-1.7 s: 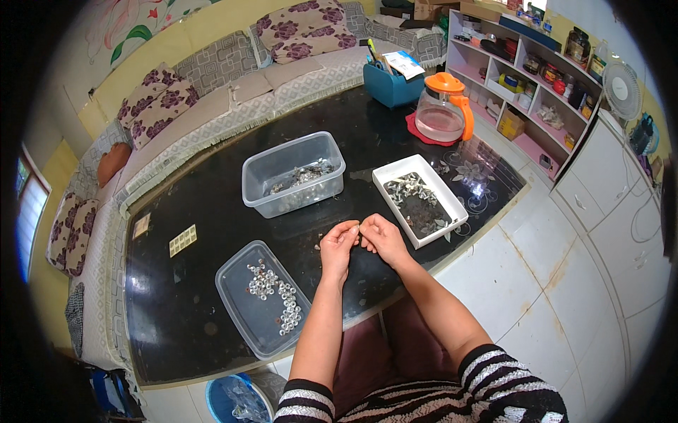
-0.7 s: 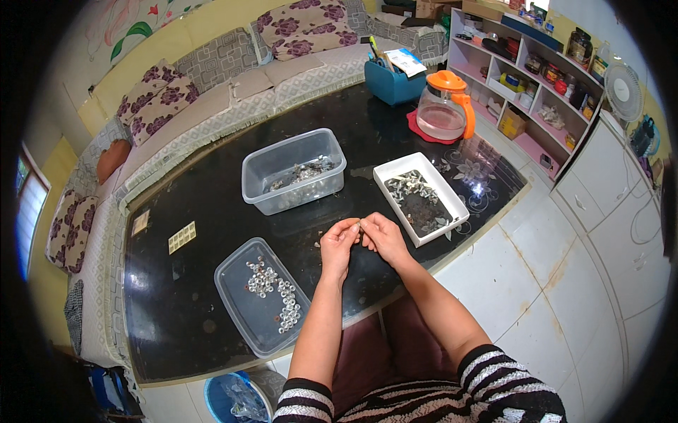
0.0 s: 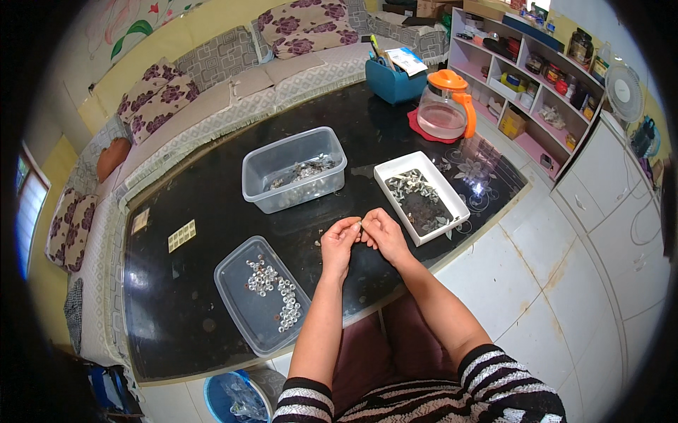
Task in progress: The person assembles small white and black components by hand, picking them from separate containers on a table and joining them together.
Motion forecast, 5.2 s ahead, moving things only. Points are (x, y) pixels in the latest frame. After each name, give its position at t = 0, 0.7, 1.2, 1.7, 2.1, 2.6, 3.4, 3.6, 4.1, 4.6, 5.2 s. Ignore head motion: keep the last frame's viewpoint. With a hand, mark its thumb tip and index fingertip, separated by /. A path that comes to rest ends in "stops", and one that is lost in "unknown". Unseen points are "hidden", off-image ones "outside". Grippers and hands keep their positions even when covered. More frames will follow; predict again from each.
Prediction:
small white and black component: (359, 223) (360, 224) (361, 223) (364, 224) (363, 224) (363, 224) (363, 223) (362, 225) (366, 225) (359, 227) (299, 165)
right hand: (366, 220)/(366, 227) (364, 221)/(365, 227) (366, 220)/(368, 226) (366, 219)/(366, 232) (369, 216)/(367, 228) (368, 216)/(366, 228) (367, 217)/(365, 231) (369, 215)/(366, 229) (367, 219)/(368, 234) (389, 210)/(391, 205) (409, 210)/(410, 209)

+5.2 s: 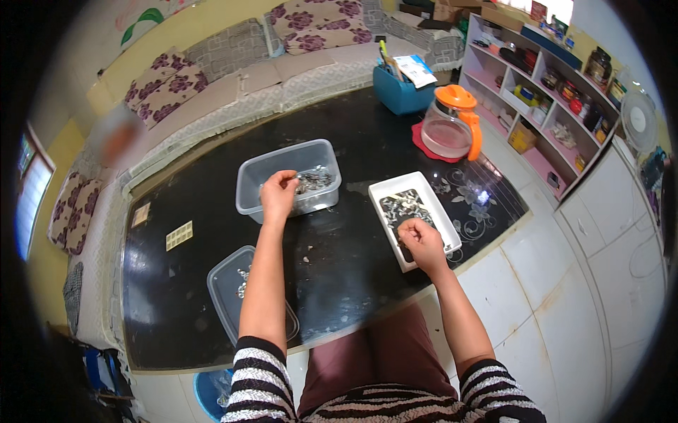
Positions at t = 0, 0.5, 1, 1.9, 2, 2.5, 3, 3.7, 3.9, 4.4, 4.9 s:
small black and white clip piece: hidden hidden hidden (344, 259) (344, 259) (353, 245) (350, 248) stops
small white ring: hidden hidden hidden hidden (261, 291) (345, 246) stops
left hand: (295, 180)/(292, 173) (351, 239)/(350, 233) (349, 262)/(350, 255) (256, 299)/(251, 297) (261, 295)/(256, 294) (344, 249)/(343, 240) (346, 252)/(347, 243) stops
right hand: (401, 233)/(403, 232) (411, 218)/(410, 214) (406, 218)/(409, 215) (350, 263)/(346, 257) (348, 263)/(345, 258) (358, 244)/(355, 238) (355, 247)/(352, 243) (352, 247)/(352, 251) (353, 246)/(351, 253) (352, 244)/(352, 260) (352, 246)/(350, 259)

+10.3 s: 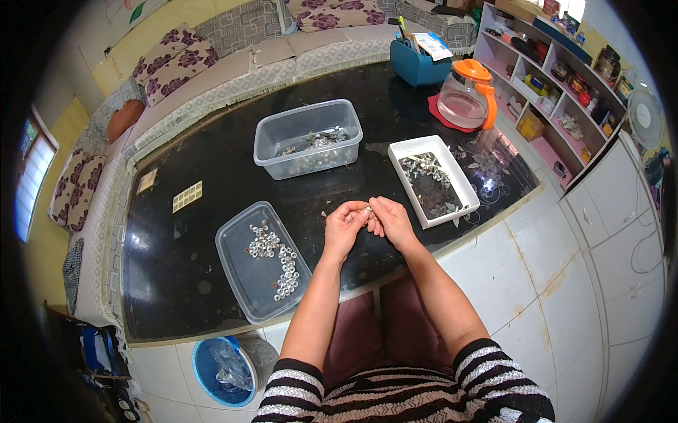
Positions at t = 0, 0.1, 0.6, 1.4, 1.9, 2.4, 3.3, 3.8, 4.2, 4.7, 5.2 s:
small black and white clip piece: (370, 208) (367, 207) (368, 208) (369, 208) (371, 210) (371, 210) (340, 187) (303, 144) hidden hidden hidden
left hand: (368, 210)/(370, 205) (368, 211)/(369, 205) (368, 211)/(369, 206) (368, 212)/(368, 206) (370, 213)/(371, 207) (368, 211)/(370, 209) (338, 184)/(336, 180) (303, 146)/(301, 144) (375, 197)/(376, 192) (375, 223)/(375, 218) (294, 248)/(291, 240)
right hand: (371, 202)/(369, 216) (373, 200)/(370, 214) (372, 201)/(371, 216) (372, 201)/(370, 216) (373, 201)/(372, 218) (374, 200)/(372, 218) (388, 215)/(390, 213) (434, 210)/(437, 209) (432, 179)/(433, 176) (419, 177)/(420, 175) (388, 196)/(387, 191)

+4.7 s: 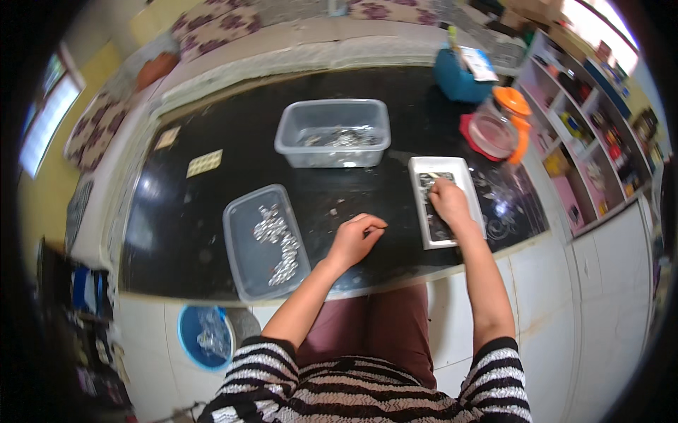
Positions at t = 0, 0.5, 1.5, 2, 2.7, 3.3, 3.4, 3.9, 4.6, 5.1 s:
small black and white clip piece: hidden (396, 207) (373, 218) stops
left hand: (380, 231)/(381, 225) (298, 239)/(297, 231) (356, 213)/(359, 205) (369, 215)/(371, 204) stops
right hand: (435, 193)/(435, 192) (399, 209)/(400, 203) (375, 220)/(375, 216) (376, 212)/(376, 210) (378, 214)/(379, 212) (381, 210)/(375, 219) (380, 209)/(374, 219) (378, 212)/(376, 214) (378, 213)/(376, 218) (378, 213)/(374, 219)

